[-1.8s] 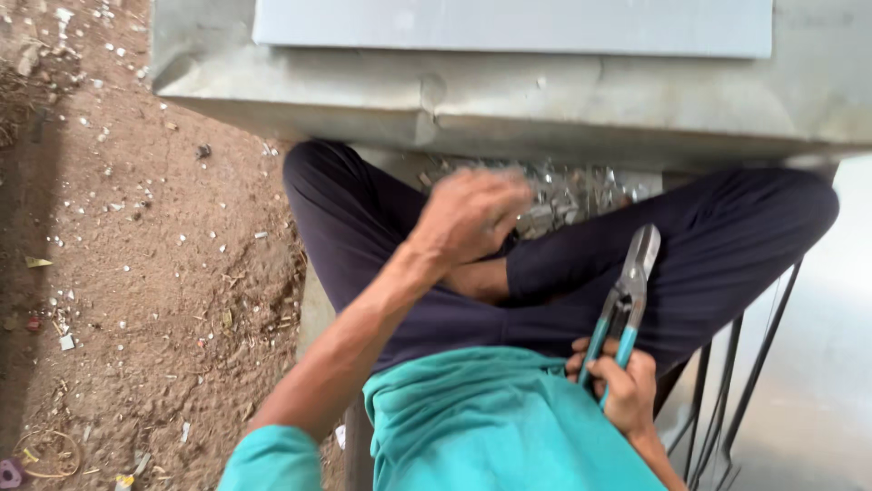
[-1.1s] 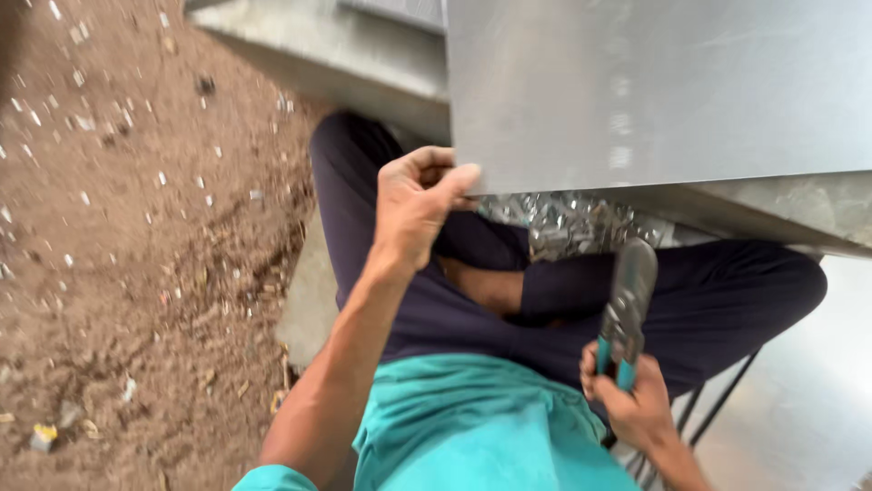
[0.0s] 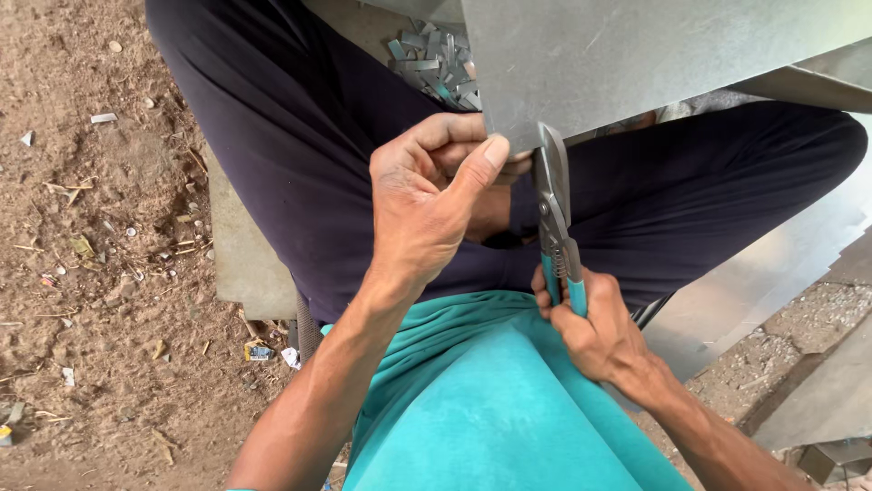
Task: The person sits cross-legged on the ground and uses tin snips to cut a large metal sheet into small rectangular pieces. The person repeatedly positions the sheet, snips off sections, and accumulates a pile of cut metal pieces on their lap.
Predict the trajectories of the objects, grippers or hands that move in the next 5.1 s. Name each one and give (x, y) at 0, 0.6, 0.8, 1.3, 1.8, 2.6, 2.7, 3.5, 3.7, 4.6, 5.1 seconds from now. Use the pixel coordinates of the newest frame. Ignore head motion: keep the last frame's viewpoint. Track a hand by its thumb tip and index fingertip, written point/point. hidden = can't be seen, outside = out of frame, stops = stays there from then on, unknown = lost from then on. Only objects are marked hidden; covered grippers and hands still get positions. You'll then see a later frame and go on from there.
teal-handled tin snips: (556, 225) (642, 248) (636, 243) (631, 232) (625, 224) (649, 255) (662, 263) (657, 231) (664, 231) (558, 198) (627, 256)
large gray metal sheet: (647, 52) (509, 73) (501, 84) (483, 95) (452, 76) (478, 47) (493, 45) (541, 78) (570, 81) (512, 63) (542, 63)
left hand: (498, 151)/(502, 139) (595, 138)/(590, 170) (647, 152)/(640, 139) (645, 165)/(644, 145) (649, 136)/(624, 133) (592, 172)/(567, 121) (608, 151)/(586, 108) (680, 167)/(668, 165) (677, 148)/(668, 147) (451, 171)/(417, 105) (594, 185)/(579, 161)
right hand: (562, 314)/(542, 296) (626, 336)/(600, 298) (613, 334)/(587, 284) (605, 325)/(584, 281) (644, 307)/(641, 301) (631, 334)/(607, 310) (636, 339)/(612, 300) (612, 307)/(597, 293) (614, 322)/(601, 310) (610, 276)/(588, 253) (633, 332)/(616, 309)

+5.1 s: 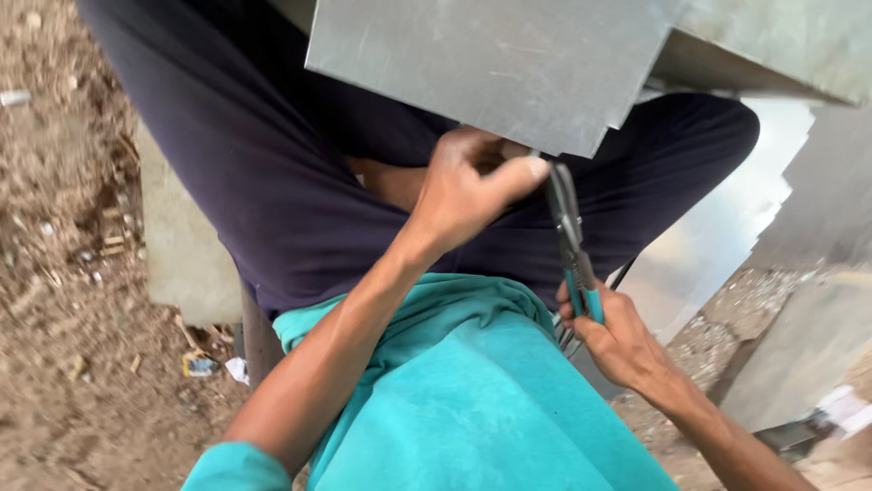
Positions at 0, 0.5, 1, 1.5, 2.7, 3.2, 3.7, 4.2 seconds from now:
teal-handled tin snips: (572, 250) (520, 237) (521, 207) (538, 246) (522, 198) (550, 219) (577, 244) (587, 226)
large gray metal sheet: (497, 61) (630, 86) (658, 91) outside (611, 30) (645, 36) (628, 52) (672, 86)
left hand: (548, 175)/(533, 153) (477, 127)/(479, 107) (503, 138)/(455, 127) (664, 96)/(640, 109) (424, 140)/(377, 109) outside/(451, 41) (627, 101)/(609, 109) (601, 140)/(598, 101)
right hand: (579, 320)/(562, 300) (545, 322)/(512, 291) (546, 291)/(535, 288) (539, 316)/(536, 314) (574, 274)/(542, 237) (597, 274)/(598, 276) (583, 308)/(576, 310) (587, 304)/(564, 286)

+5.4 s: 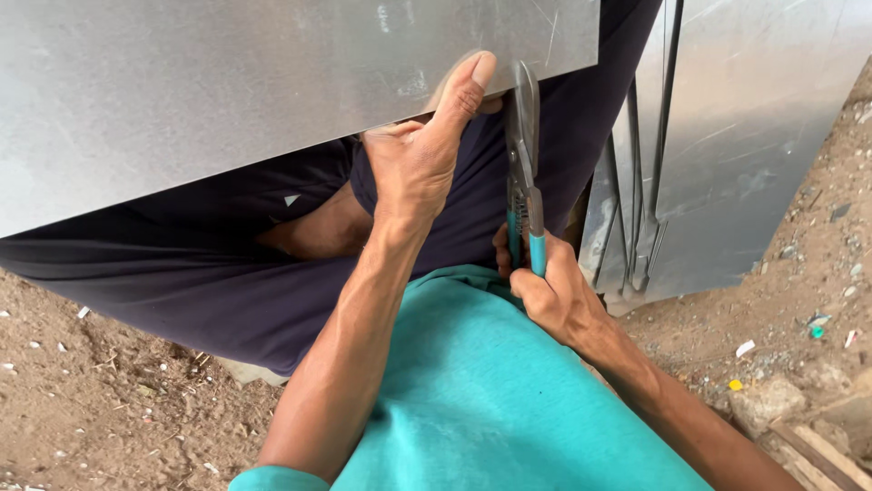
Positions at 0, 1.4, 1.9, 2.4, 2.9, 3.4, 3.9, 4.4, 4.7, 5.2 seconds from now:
teal-handled tin snips: (523, 175) (411, 209) (404, 203) (471, 198) (519, 166) (519, 142) (517, 201) (484, 158) (487, 178) (543, 187)
large gray metal sheet: (272, 79) (252, 118) (269, 106) (277, 94) (220, 84) (231, 92) (195, 83) (190, 96) (165, 102) (196, 79)
left hand: (479, 84)/(471, 61) (267, 226)/(274, 222) (293, 229)/(299, 228) (271, 218)/(230, 175) (461, 86)/(460, 75) (479, 93)/(472, 74) (415, 99)/(395, 94) (423, 101)/(411, 103) (439, 89)/(418, 79) (285, 109)/(258, 96)
right hand: (522, 280)/(502, 254) (470, 288)/(439, 250) (464, 279)/(445, 264) (528, 259)/(524, 258) (515, 273)/(481, 225) (512, 249)/(494, 239) (525, 305)/(489, 249) (502, 268)/(486, 253) (510, 273)/(492, 257) (576, 262)/(558, 252)

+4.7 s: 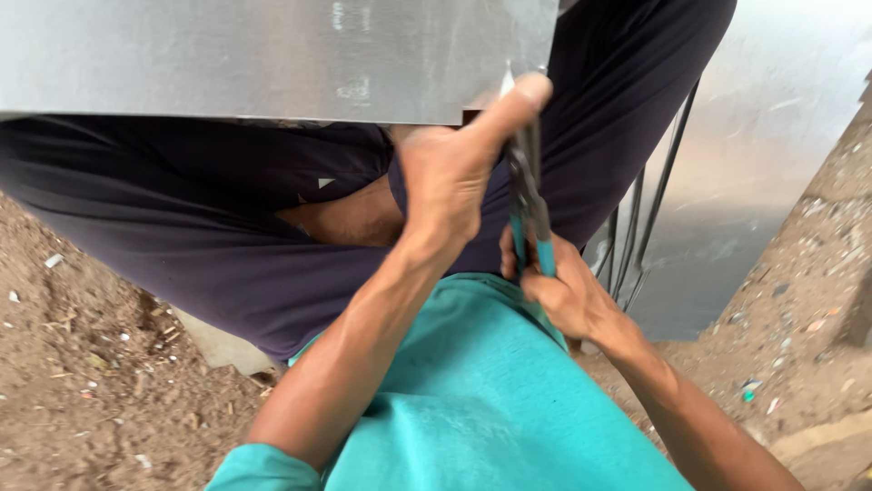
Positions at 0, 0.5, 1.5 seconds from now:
teal-handled tin snips: (527, 191) (573, 210) (482, 159)
large gray metal sheet: (272, 57) (297, 44) (258, 59)
left hand: (524, 96)/(502, 85) (369, 89)/(351, 71) (329, 161)/(296, 128)
right hand: (536, 283)/(518, 266) (595, 283)/(576, 273) (555, 234)/(528, 201)

